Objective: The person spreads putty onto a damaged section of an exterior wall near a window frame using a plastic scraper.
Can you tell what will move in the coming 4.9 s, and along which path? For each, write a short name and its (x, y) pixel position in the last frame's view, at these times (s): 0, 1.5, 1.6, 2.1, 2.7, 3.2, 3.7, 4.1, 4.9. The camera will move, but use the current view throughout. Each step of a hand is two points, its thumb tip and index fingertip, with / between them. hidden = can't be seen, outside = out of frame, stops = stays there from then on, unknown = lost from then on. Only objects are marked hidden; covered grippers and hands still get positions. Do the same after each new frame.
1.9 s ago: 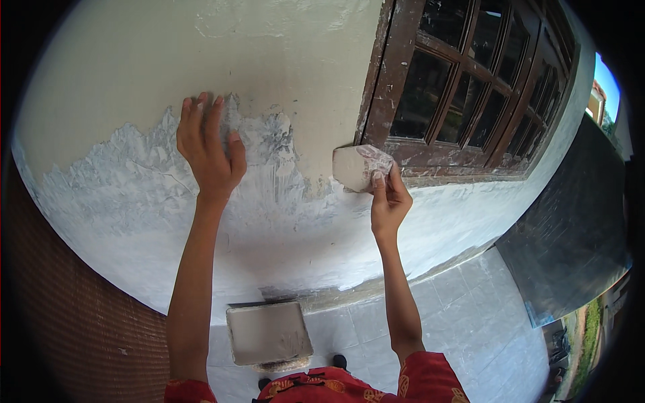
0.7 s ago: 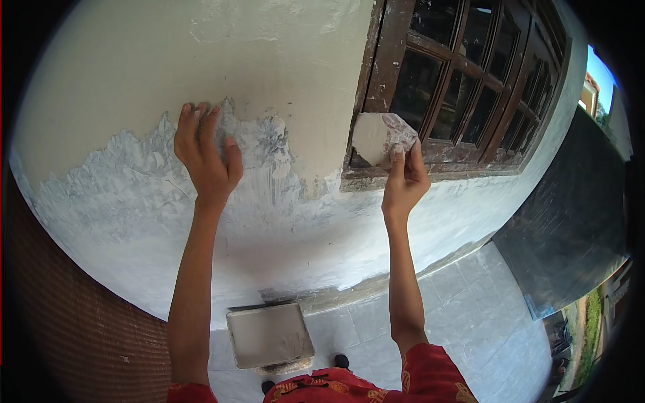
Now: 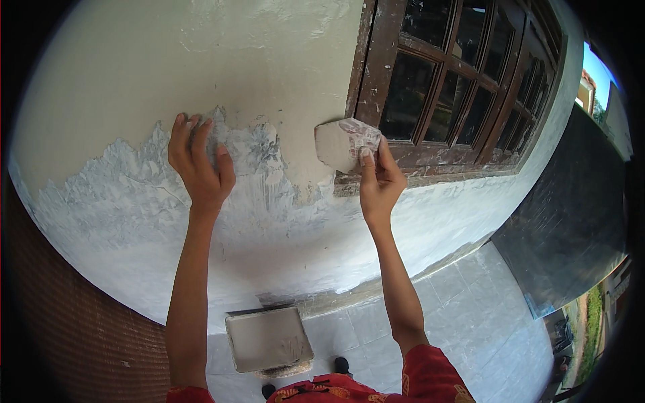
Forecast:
putty-covered plastic scraper: (347, 144) (370, 173) (325, 184) (313, 185) (359, 152) (381, 158) (344, 143) (332, 141) (391, 119)
right hand: (370, 153)/(384, 136) (379, 184)/(387, 169) (348, 188)/(355, 168) (339, 185)/(332, 163) (378, 160)/(385, 144) (388, 168)/(395, 155) (365, 148)/(373, 126) (355, 146)/(357, 122) (401, 128)/(410, 113)

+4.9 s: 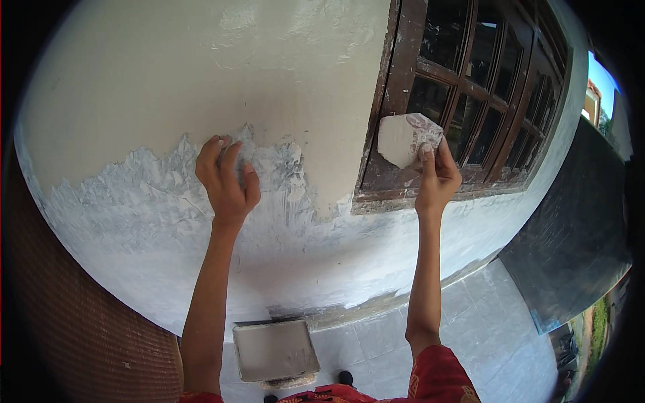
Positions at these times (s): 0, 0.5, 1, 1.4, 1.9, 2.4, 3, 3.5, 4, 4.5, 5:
putty-covered plastic scraper: (408, 140) (382, 177) (348, 201) (362, 203) (327, 182) (329, 147) (395, 180) (412, 199) (357, 280) (326, 381) (346, 385)
right hand: (417, 150)/(426, 134) (391, 185)/(399, 168) (368, 206)/(376, 190) (377, 209)/(383, 194) (356, 184)/(360, 165) (359, 151)/(367, 132) (401, 188)/(406, 177) (422, 208)/(429, 197) (371, 292)/(381, 271) (335, 383)/(341, 373) (351, 386)/(355, 378)

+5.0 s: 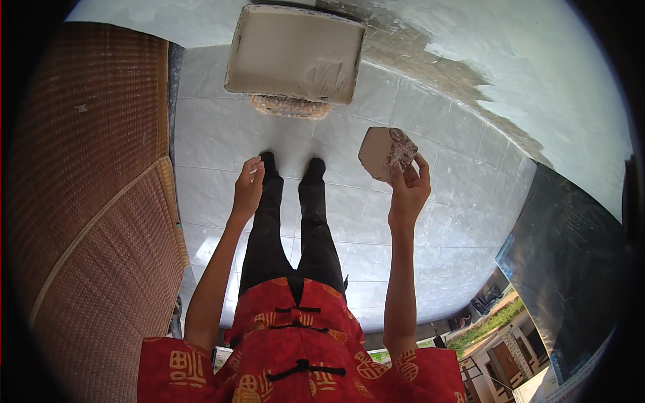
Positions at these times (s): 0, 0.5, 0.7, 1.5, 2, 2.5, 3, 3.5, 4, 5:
putty-covered plastic scraper: (387, 154) (352, 75) (348, 71) (321, 97) (328, 88) (330, 96) (364, 60) hidden hidden hidden
left hand: (260, 164)/(258, 157) (263, 101)/(266, 102) (263, 97)/(268, 102) (267, 92)/(271, 100) (266, 93)/(271, 99) (267, 94)/(271, 101) (255, 118)/(259, 121) outside unknown
right hand: (395, 161)/(406, 150) (362, 79)/(365, 66) (356, 76)/(359, 63) (335, 96)/(326, 90) (339, 85)/(329, 73) (337, 89)/(333, 78) (398, 63)/(388, 44) unknown

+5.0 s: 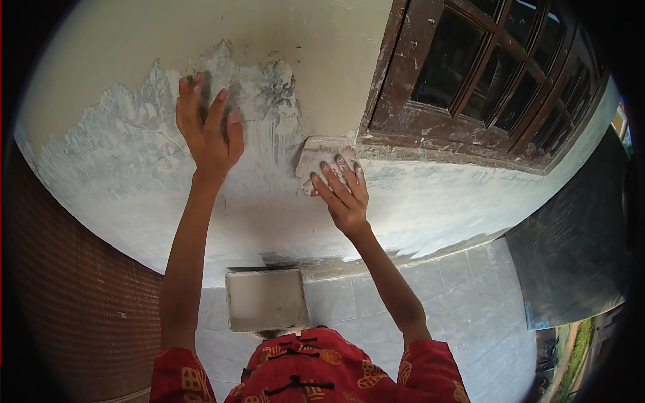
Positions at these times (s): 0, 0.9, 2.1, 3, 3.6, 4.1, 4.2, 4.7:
putty-covered plastic scraper: (326, 164) (320, 190) (372, 149) (336, 133) (344, 151) (352, 153) (363, 155) (330, 162)
right hand: (318, 189)/(313, 178) (319, 212)/(311, 204) (383, 164)/(396, 148) (362, 146)/(377, 128) (360, 165)/(373, 146) (365, 169)/(379, 153) (368, 169)/(381, 154) (352, 176)/(364, 160)

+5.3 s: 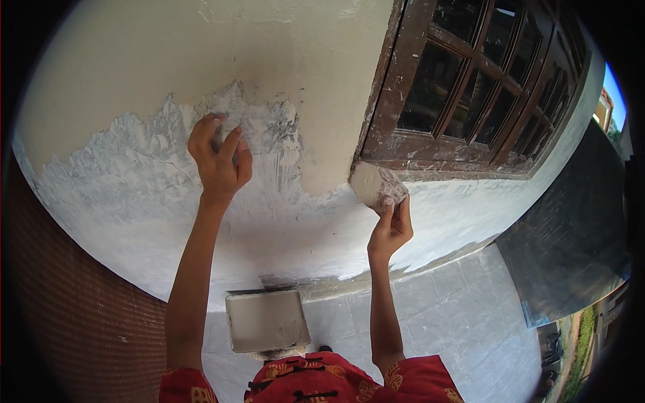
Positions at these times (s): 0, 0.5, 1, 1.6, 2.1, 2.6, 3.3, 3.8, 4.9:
putty-covered plastic scraper: (378, 187) (343, 189) (384, 185) (334, 189) (361, 183) (392, 176) (365, 166) (395, 169) (327, 170)
right hand: (383, 201)/(392, 188) (365, 202)/(376, 187) (389, 199)/(398, 186) (356, 201)/(367, 185) (373, 197)/(384, 185) (398, 189)/(406, 177) (384, 180)/(396, 166) (403, 183)/(413, 170) (354, 179)/(364, 162)

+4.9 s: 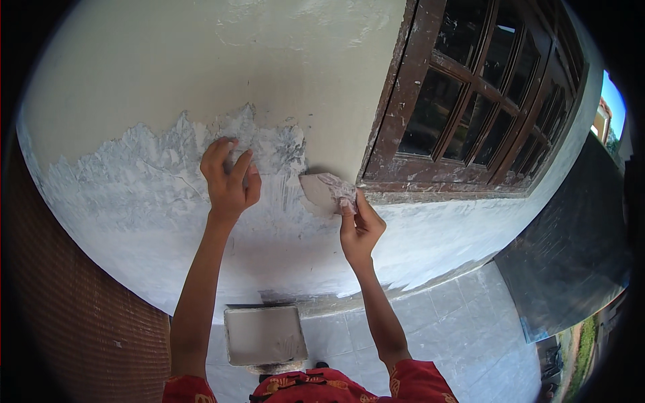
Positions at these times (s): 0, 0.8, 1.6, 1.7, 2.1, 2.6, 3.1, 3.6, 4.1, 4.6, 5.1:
putty-covered plastic scraper: (329, 192) (325, 215) (342, 210) (344, 205) (341, 203) (381, 184) (374, 167) (337, 185) (327, 212) (362, 188) (366, 162)
right hand: (353, 201)/(363, 185) (351, 212)/(348, 197) (367, 208)/(369, 192) (367, 206)/(370, 191) (365, 205)/(370, 189) (395, 192)/(401, 177) (389, 180)/(396, 164) (361, 190)/(366, 172) (350, 211)/(348, 197) (382, 195)/(386, 180) (375, 177)/(384, 158)

